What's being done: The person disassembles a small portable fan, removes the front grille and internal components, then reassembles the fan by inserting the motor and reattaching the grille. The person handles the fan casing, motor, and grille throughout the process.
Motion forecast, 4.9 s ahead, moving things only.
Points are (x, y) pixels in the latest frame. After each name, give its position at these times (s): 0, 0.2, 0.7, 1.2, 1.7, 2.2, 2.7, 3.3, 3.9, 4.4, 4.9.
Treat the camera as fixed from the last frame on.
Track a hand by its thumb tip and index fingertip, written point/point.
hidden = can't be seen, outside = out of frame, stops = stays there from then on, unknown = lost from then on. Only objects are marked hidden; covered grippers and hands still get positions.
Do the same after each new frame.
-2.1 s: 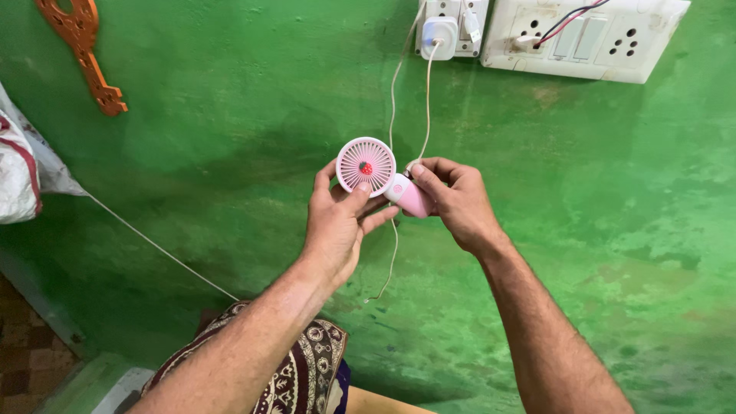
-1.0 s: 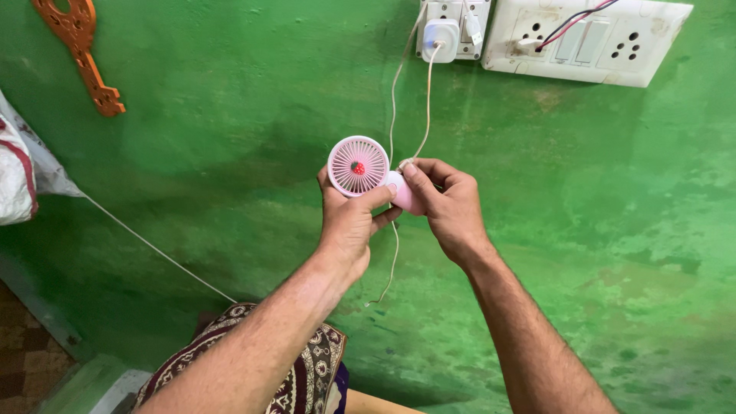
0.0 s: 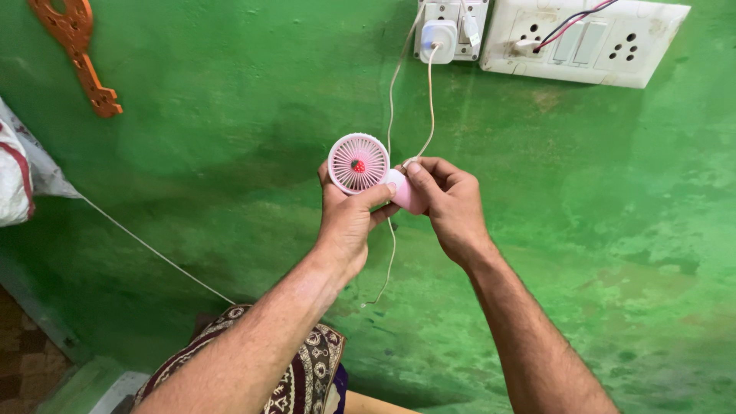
pink portable fan: (374, 174) (375, 172) (375, 174) (377, 172) (379, 173) (379, 172) (380, 169) (378, 169) (380, 178) (382, 186) (384, 194)
left hand: (391, 186)/(353, 155) (392, 186)/(354, 154) (392, 187)/(354, 157) (393, 189)/(358, 158) (394, 190)/(358, 155) (395, 190)/(358, 153) (396, 186)/(358, 148) (396, 188)/(360, 152) (396, 197)/(365, 166) (397, 206)/(366, 172) (394, 220)/(362, 183)
right hand: (414, 166)/(403, 167) (415, 165)/(403, 165) (416, 165)/(403, 166) (418, 164)/(405, 167) (417, 163)/(406, 168) (417, 165)/(406, 168) (415, 165)/(407, 166) (417, 167)/(408, 163) (418, 176)/(406, 170) (417, 184)/(408, 173) (419, 185)/(413, 173)

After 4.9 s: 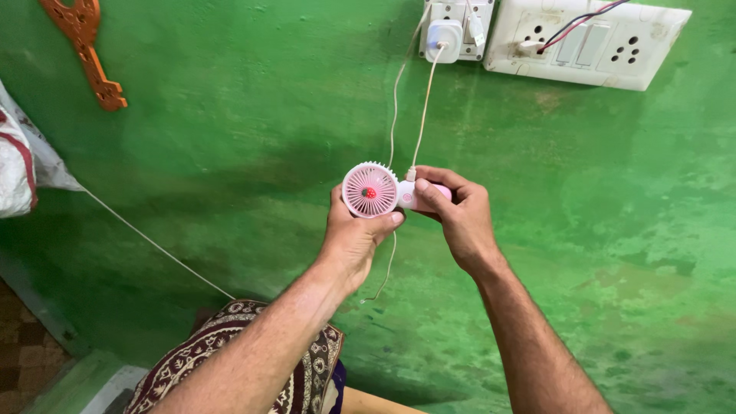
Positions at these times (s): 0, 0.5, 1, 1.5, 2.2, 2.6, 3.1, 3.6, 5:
pink portable fan: (388, 192) (392, 194) (393, 194) (412, 185) (411, 198) stops
left hand: (397, 218)/(365, 181) (394, 222)/(361, 185) (392, 227)/(357, 186) (389, 229)/(349, 191) (365, 256)/(355, 233) (356, 290)/(357, 273) (335, 344)/(338, 332) (295, 404)/(308, 362) outside
right hand: (423, 183)/(416, 171) (423, 180)/(422, 161) (423, 183)/(434, 153) (439, 191)/(469, 155) (457, 217)/(490, 184) (460, 259)/(476, 230) (447, 322)/(452, 297) (418, 394)/(433, 353) outside

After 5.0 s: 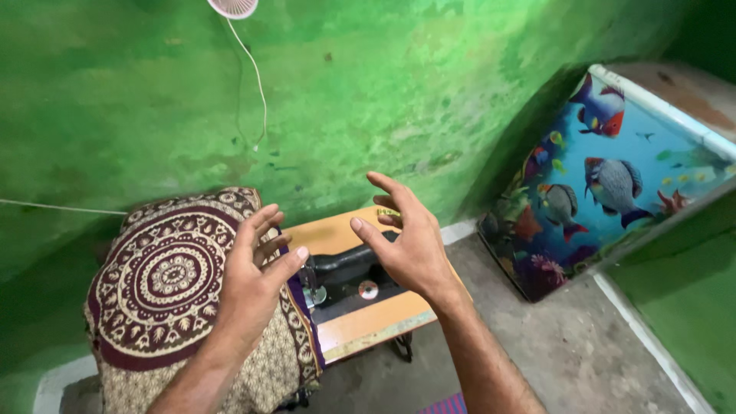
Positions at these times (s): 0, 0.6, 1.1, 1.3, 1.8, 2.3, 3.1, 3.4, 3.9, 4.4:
left hand: (302, 254)/(276, 209) (311, 263)/(285, 217) (300, 264)/(281, 216) (295, 263)/(282, 216) (302, 290)/(297, 237) (310, 332)/(310, 274) (325, 401)/(328, 332) outside/(332, 365) outside outside
right hand: (357, 224)/(374, 174) (359, 241)/(381, 186) (346, 247)/(371, 191) (339, 252)/(366, 197) (342, 280)/(374, 227) (350, 331)/(389, 282) (371, 409)/(418, 364) outside/(431, 405) outside outside

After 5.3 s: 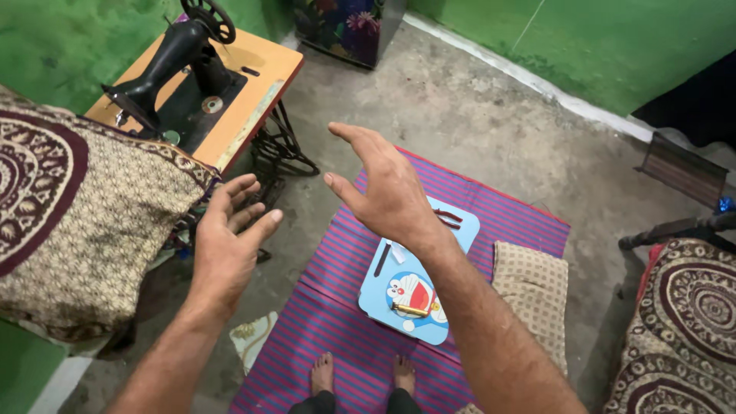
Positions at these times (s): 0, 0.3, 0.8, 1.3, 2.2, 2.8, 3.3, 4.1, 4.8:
left hand: (279, 216)/(253, 180) (312, 227)/(288, 195) (328, 252)/(298, 223) (324, 263)/(289, 237) (348, 333)/(313, 298) (434, 320)/(393, 287) (501, 316)/(459, 285) (544, 312)/(502, 282) (535, 287)/(496, 261)
right hand: (329, 182)/(335, 126) (360, 189)/(361, 130) (373, 198)/(367, 139) (363, 209)/(356, 150) (386, 288)/(382, 228) (467, 282)/(467, 225) (541, 269)/(540, 217) (583, 269)/(581, 222) (578, 242)/(579, 199)

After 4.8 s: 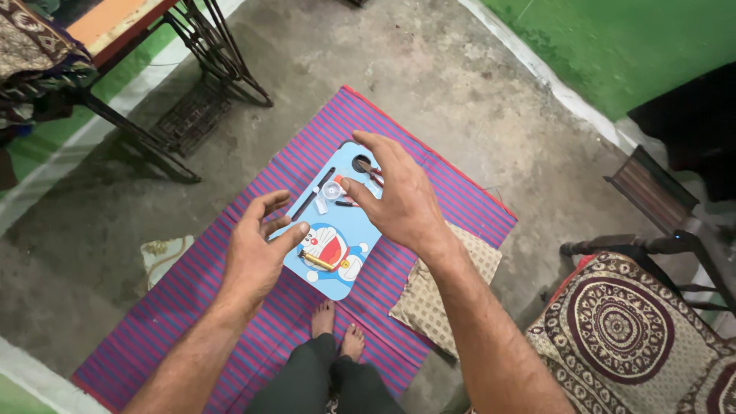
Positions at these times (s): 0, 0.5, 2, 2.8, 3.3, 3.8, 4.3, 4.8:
left hand: (307, 229)/(286, 194) (326, 193)/(306, 163) (374, 73)/(344, 64) (359, 41)/(332, 34) (360, 9)/(332, 7) (354, 11)/(328, 11) (329, 15)/(304, 14) (318, 26)/(294, 24)
right hand: (341, 183)/(356, 133) (355, 137)/(368, 89) (382, 18)/outside outside outside outside outside (311, 12)/outside

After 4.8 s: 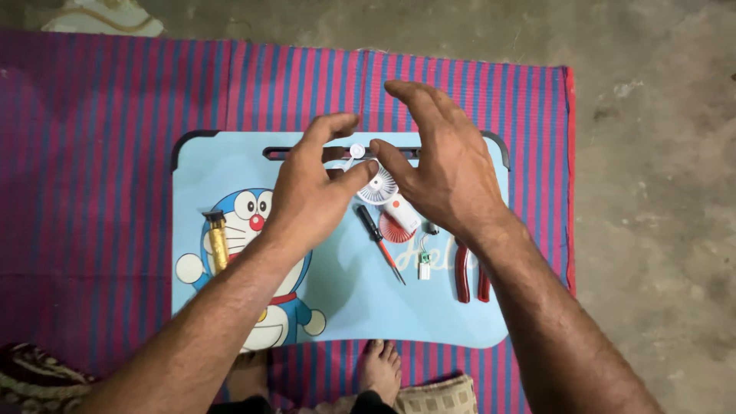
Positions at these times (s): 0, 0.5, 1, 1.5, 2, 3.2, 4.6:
left hand: (373, 166)/(353, 120) (372, 142)/(355, 99) (375, 150)/(358, 109) (379, 155)/(359, 116) (376, 153)/(359, 114) (374, 151)/(357, 114) (365, 158)/(347, 123)
right hand: (375, 147)/(395, 83) (377, 128)/(390, 75) (382, 142)/(390, 95) (377, 147)/(381, 108) (378, 145)/(384, 103) (375, 141)/(385, 97) (372, 138)/(385, 89)

